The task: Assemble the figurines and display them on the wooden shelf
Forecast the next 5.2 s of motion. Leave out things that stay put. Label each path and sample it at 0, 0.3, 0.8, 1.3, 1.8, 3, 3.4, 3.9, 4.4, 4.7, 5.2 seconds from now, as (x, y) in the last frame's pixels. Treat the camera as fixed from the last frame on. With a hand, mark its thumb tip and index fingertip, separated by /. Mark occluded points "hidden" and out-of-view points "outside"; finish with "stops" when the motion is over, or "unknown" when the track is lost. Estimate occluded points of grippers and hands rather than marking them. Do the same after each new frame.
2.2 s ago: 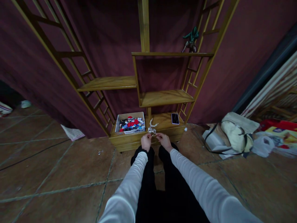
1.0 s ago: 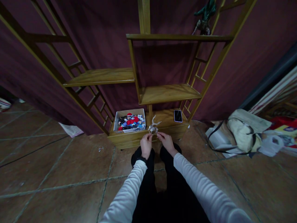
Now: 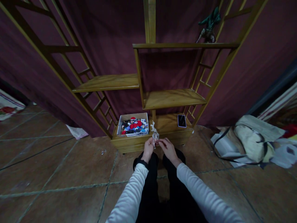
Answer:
right hand: (161, 143)/(159, 141) (160, 144)/(158, 142) (162, 143)/(159, 141) (162, 143)/(159, 141) (163, 141)/(160, 139) (164, 140)/(163, 139) stops

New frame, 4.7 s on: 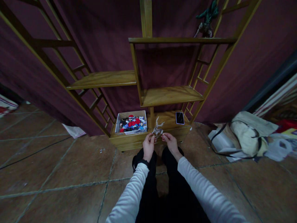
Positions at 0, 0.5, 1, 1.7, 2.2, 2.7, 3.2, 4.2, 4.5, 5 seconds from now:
left hand: (155, 137)/(153, 134) (158, 139)/(157, 137) (157, 139)/(157, 138) (158, 140)/(158, 139) (158, 140)/(158, 139) (157, 139)/(158, 139) (155, 138)/(157, 139) (158, 138)/(158, 140) (159, 138)/(159, 139) (159, 138)/(159, 136)
right hand: (164, 136)/(163, 134) (164, 137)/(162, 135) (164, 137)/(162, 135) (164, 137)/(162, 135) (163, 137)/(162, 132) (162, 140)/(161, 134) (163, 139)/(160, 136) (159, 143)/(157, 141) stops

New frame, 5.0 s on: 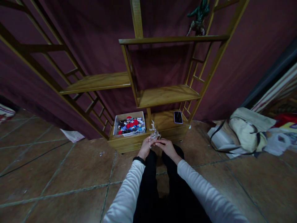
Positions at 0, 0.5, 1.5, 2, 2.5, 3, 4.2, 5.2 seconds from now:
clear crystal deer figurine: (155, 134) (155, 132) (155, 130) (154, 131) (156, 130) (157, 129) (162, 119) (166, 115)
left hand: (157, 139)/(157, 137) (156, 139)/(157, 137) (156, 139)/(154, 137) (155, 139)/(154, 137) (155, 140)/(154, 137) (155, 140)/(151, 137) (162, 138)/(155, 132) (161, 130)/(162, 126)
right hand: (157, 145)/(155, 142) (159, 142)/(156, 140) (163, 139)/(160, 136) (162, 137)/(160, 135) (163, 136)/(161, 135) (165, 136)/(162, 134) (173, 132)/(168, 127) (171, 130)/(169, 127)

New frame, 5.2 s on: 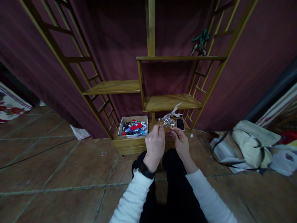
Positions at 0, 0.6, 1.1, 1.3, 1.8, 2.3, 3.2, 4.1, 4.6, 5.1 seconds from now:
clear crystal deer figurine: (169, 119) (170, 120) (166, 117) (164, 115) (167, 107) (174, 84) (182, 20) (169, 39) stops
left hand: (164, 131)/(165, 128) (161, 132)/(164, 127) (163, 126)/(164, 124) (165, 125)/(165, 122) (166, 116)/(165, 115) (171, 94)/(170, 94) (179, 36)/(176, 36) (166, 50)/(166, 48) (163, 51)/(163, 49) (164, 53)/(162, 50)
right hand: (173, 132)/(171, 129) (173, 132)/(171, 130) (166, 132)/(165, 127) (164, 131)/(162, 126) (175, 119)/(172, 115) (184, 95)/(180, 92) (188, 36)/(187, 35) (175, 48)/(174, 48) (172, 50)/(171, 49) (173, 50)/(173, 50)

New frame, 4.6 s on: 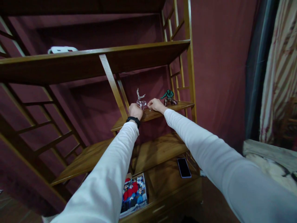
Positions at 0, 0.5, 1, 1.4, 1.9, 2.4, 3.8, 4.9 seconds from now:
left hand: (141, 111)/(140, 109) (142, 112)/(140, 110) (144, 114)/(139, 111) (144, 114)/(139, 111) (143, 113)/(139, 111) (143, 113)/(139, 110) (152, 123)/(156, 120) (157, 181)/(165, 173)

